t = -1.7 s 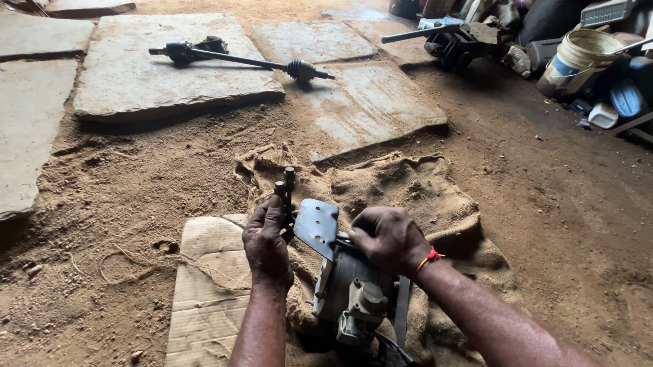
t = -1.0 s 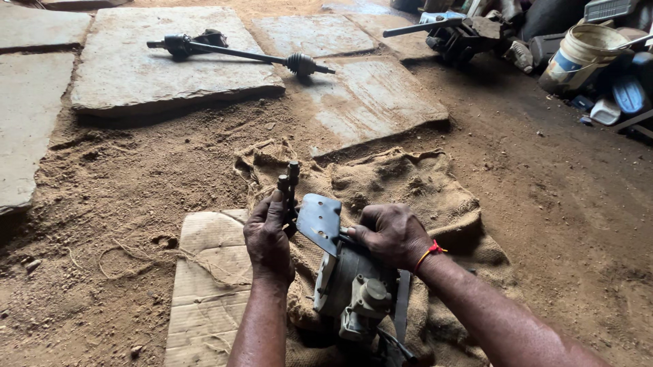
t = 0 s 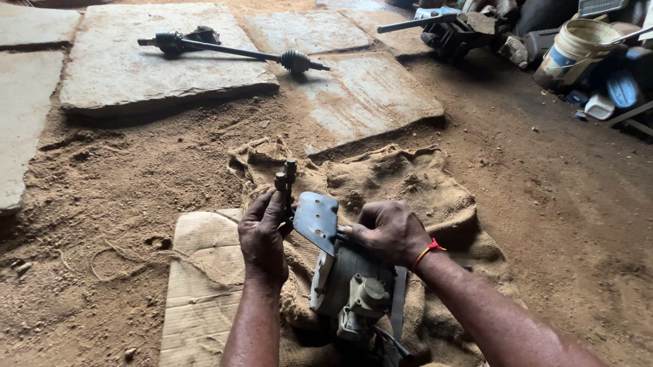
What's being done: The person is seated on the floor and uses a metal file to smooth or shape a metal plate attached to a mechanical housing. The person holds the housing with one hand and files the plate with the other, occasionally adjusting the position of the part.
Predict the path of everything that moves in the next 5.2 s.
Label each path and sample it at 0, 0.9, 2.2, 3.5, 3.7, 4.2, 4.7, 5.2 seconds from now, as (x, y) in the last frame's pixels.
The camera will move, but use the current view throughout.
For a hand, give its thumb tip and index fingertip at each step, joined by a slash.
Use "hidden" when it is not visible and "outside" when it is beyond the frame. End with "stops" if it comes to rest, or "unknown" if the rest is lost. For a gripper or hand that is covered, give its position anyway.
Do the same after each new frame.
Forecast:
left hand: (276, 195)/(282, 190) (275, 195)/(281, 189) (275, 198)/(277, 190) (291, 205)/(289, 182) (301, 198)/(294, 182) (290, 203)/(290, 179) (294, 208)/(296, 184) (286, 205)/(290, 179)
right hand: (352, 231)/(369, 237) (351, 230)/(355, 230) (353, 232)/(355, 233) (364, 238)/(355, 234) stops

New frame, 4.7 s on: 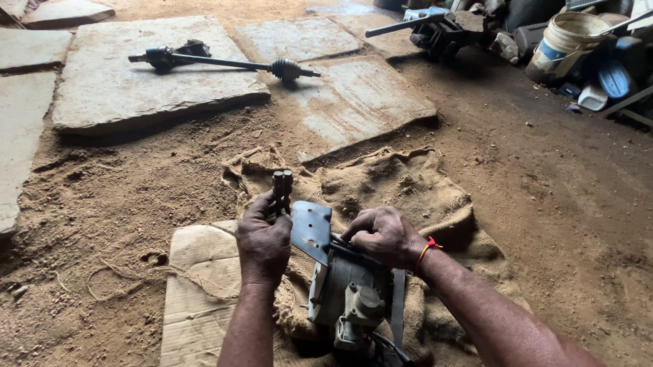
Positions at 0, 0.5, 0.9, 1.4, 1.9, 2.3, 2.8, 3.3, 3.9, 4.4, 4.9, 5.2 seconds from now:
left hand: (285, 218)/(285, 193) (276, 215)/(279, 188) (272, 214)/(283, 198) (283, 213)/(289, 200) (276, 216)/(281, 200) (273, 217)/(276, 200) (273, 216)/(275, 199) (273, 218)/(276, 201) (270, 217)/(273, 201) stops
right hand: (359, 241)/(346, 240) (357, 241)/(345, 240) (360, 240)/(343, 240) (359, 240)/(343, 240) (354, 242)/(343, 235) (356, 241)/(347, 242) (353, 241)/(347, 241) (354, 245)/(354, 248) (349, 244)/(348, 247) (343, 240)/(348, 245) stops

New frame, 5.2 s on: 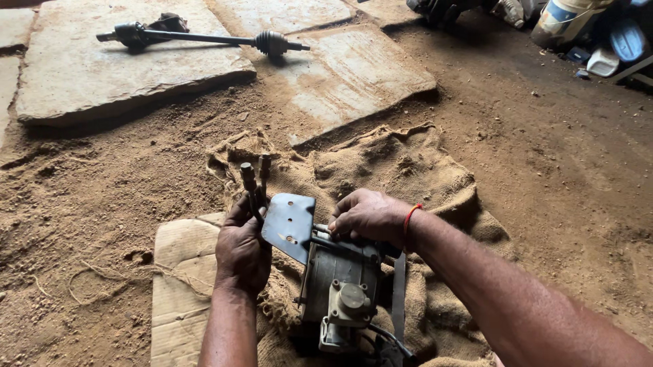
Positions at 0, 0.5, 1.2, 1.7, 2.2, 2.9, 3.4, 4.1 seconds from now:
right hand: (332, 230)/(334, 231) (330, 229)/(328, 227) (345, 230)/(342, 231) (336, 226)/(351, 231) (325, 223)/(349, 232) (353, 224)/(349, 226) (326, 222)/(346, 234) (332, 226)/(355, 228)

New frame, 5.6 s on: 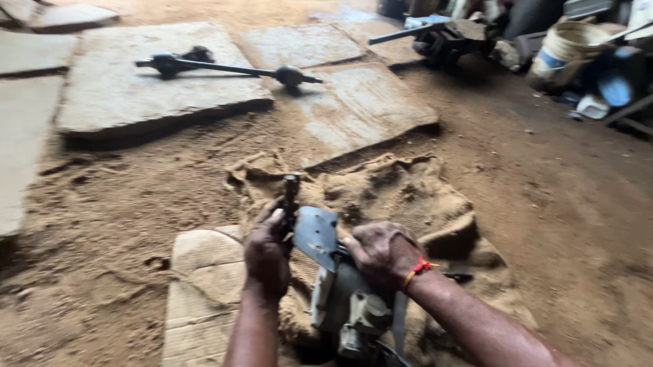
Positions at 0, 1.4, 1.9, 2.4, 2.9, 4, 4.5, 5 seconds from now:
dark cloth rag: hidden hidden hidden hidden (471, 359) (313, 257) (342, 291) (343, 250)
left hand: (276, 213)/(288, 198) (295, 213)/(292, 189) (296, 213)/(288, 189) (291, 221)/(280, 198) (285, 218)/(279, 194) (283, 213)/(278, 192) (292, 218)/(284, 185) (288, 214)/(281, 191)
right hand: (344, 240)/(357, 247) (352, 241)/(368, 246) (348, 229)/(358, 237) outside (515, 305)/(500, 293) (337, 241)/(343, 238) (352, 246)/(348, 239) (370, 208)/(377, 216)

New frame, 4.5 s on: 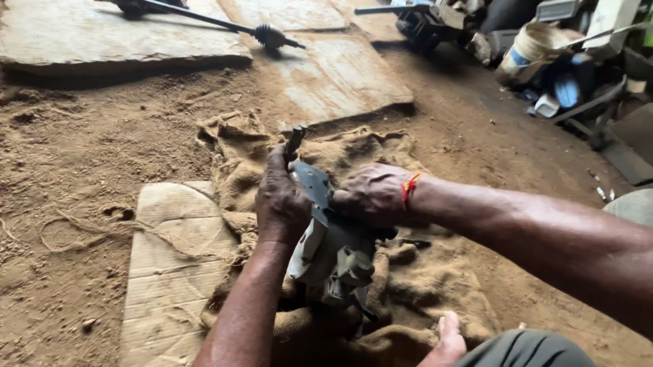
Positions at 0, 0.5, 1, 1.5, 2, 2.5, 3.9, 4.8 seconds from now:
long flat metal file: (364, 285) (364, 285) (364, 285) (364, 285) (371, 269) (450, 210) (443, 134) (416, 140)
dark cloth rag: (362, 224) (364, 189) (354, 226) (422, 208) (474, 216) stops
right hand: (343, 210)/(338, 204) (362, 177)/(367, 186) (386, 253)/(353, 226) (436, 198)/(445, 200) (361, 280)/(381, 280) (440, 205)/(434, 211) (351, 197)/(351, 193) (351, 196)/(347, 196)

